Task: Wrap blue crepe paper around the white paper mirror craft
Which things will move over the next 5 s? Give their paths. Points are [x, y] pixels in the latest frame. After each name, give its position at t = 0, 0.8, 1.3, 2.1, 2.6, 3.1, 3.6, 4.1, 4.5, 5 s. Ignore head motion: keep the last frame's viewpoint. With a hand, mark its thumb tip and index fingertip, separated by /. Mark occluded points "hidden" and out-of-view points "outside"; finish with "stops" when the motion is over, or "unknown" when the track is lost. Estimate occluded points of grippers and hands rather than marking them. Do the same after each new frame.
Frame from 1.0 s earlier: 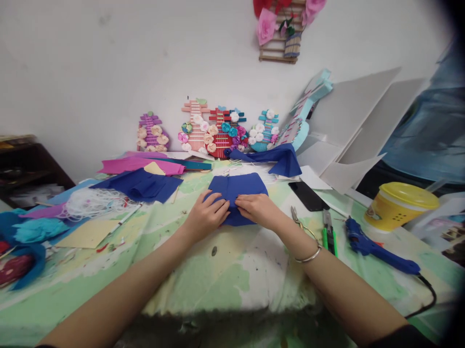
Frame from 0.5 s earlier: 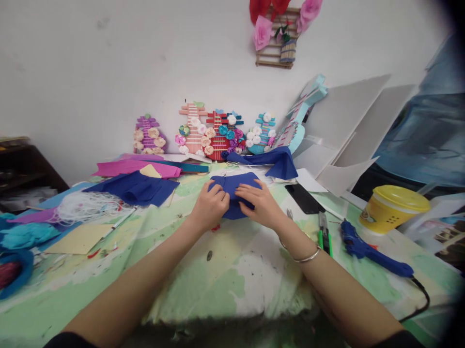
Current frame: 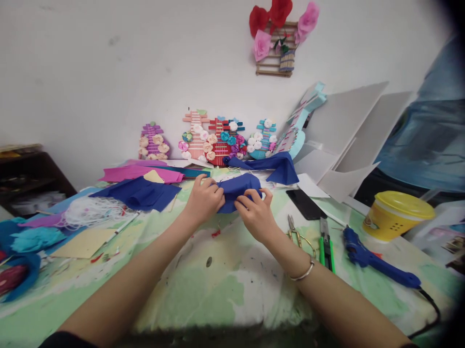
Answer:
blue crepe paper piece with paper mirror craft: [235, 191] [234, 195] [235, 195] [235, 187] [242, 187] [239, 189] [234, 194] [229, 196] [223, 194] [227, 190]
left hand: [223, 193]/[221, 197] [225, 197]/[228, 192] [227, 201]/[223, 202] [233, 188]/[231, 192] [237, 196]/[240, 186] [233, 198]/[238, 185] [229, 191]/[232, 186] [224, 189]/[221, 196] [215, 182]/[211, 197] [221, 190]/[224, 195]
right hand: [239, 204]/[236, 207] [238, 209]/[237, 217] [242, 210]/[240, 220] [247, 197]/[250, 187] [249, 197]/[245, 201] [246, 202]/[243, 208] [242, 206]/[241, 213] [236, 211]/[239, 219] [240, 208]/[240, 210] [241, 207]/[238, 206]

